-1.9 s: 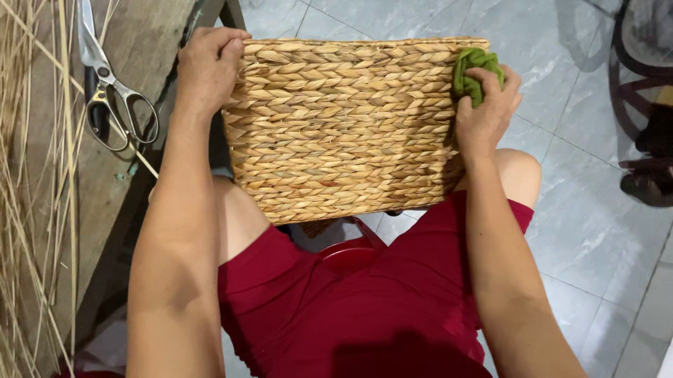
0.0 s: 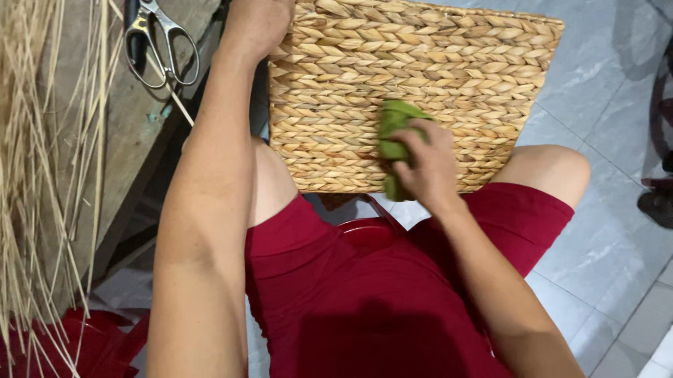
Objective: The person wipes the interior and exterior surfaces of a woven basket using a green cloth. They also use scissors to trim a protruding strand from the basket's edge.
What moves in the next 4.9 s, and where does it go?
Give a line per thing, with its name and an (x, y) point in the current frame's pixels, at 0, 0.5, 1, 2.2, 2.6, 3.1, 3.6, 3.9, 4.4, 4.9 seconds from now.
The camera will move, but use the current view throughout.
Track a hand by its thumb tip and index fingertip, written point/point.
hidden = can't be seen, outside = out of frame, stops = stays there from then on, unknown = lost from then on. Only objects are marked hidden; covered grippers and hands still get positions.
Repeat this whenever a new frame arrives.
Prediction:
woven basket: hidden (397, 100) (389, 93) (384, 104) (389, 117) (429, 80) (415, 111) (391, 125) (419, 137) (434, 151)
green cloth: (397, 142) (461, 145) (514, 91) (523, 175) (533, 104) (642, 102) (585, 155) (590, 189) (595, 200) (293, 174)
right hand: (401, 163)/(399, 135) (458, 153)/(468, 131) (542, 70)/(540, 63) (528, 134)/(517, 122) (566, 90)/(542, 83) (628, 135)/(672, 83) (586, 166)/(626, 125) (644, 166)/(642, 117) (601, 206)/(658, 179) (297, 205)/(284, 179)

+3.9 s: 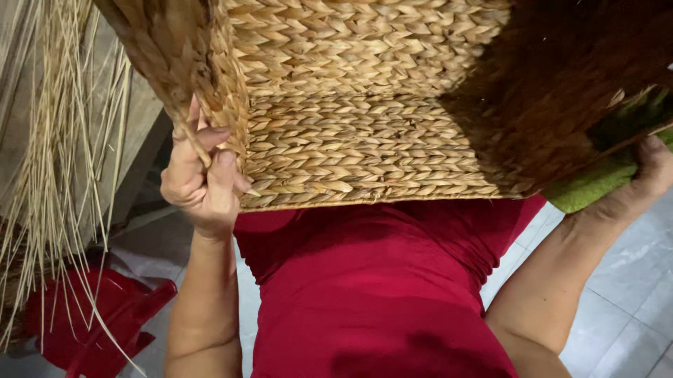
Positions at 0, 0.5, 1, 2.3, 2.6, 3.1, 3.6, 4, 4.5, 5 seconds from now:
woven basket: (394, 94) (418, 101) (433, 114) (423, 106) (405, 104) (400, 104) (400, 113) (404, 115) (398, 117) (406, 122)
green cloth: (599, 168) (599, 170) (304, 152) (347, 150) (410, 153) (346, 142) (311, 159) (390, 162) (392, 176) (359, 194)
left hand: (223, 140)/(225, 123) (233, 140)/(234, 126) (241, 150)/(243, 131) (242, 139)/(241, 122) (241, 142)/(239, 124) (237, 138)/(235, 115) (236, 138)/(229, 112) (236, 140)/(230, 114) (233, 140)/(227, 115) (235, 141)/(232, 121)
right hand: (654, 141)/(653, 93) (605, 174)/(665, 146) (306, 181)/(295, 157) (325, 152)/(311, 117) (373, 133)/(371, 104) (332, 136)/(316, 113) (285, 170)/(267, 137) (352, 152)/(351, 129) (359, 170)/(352, 155) (347, 195)/(331, 178)

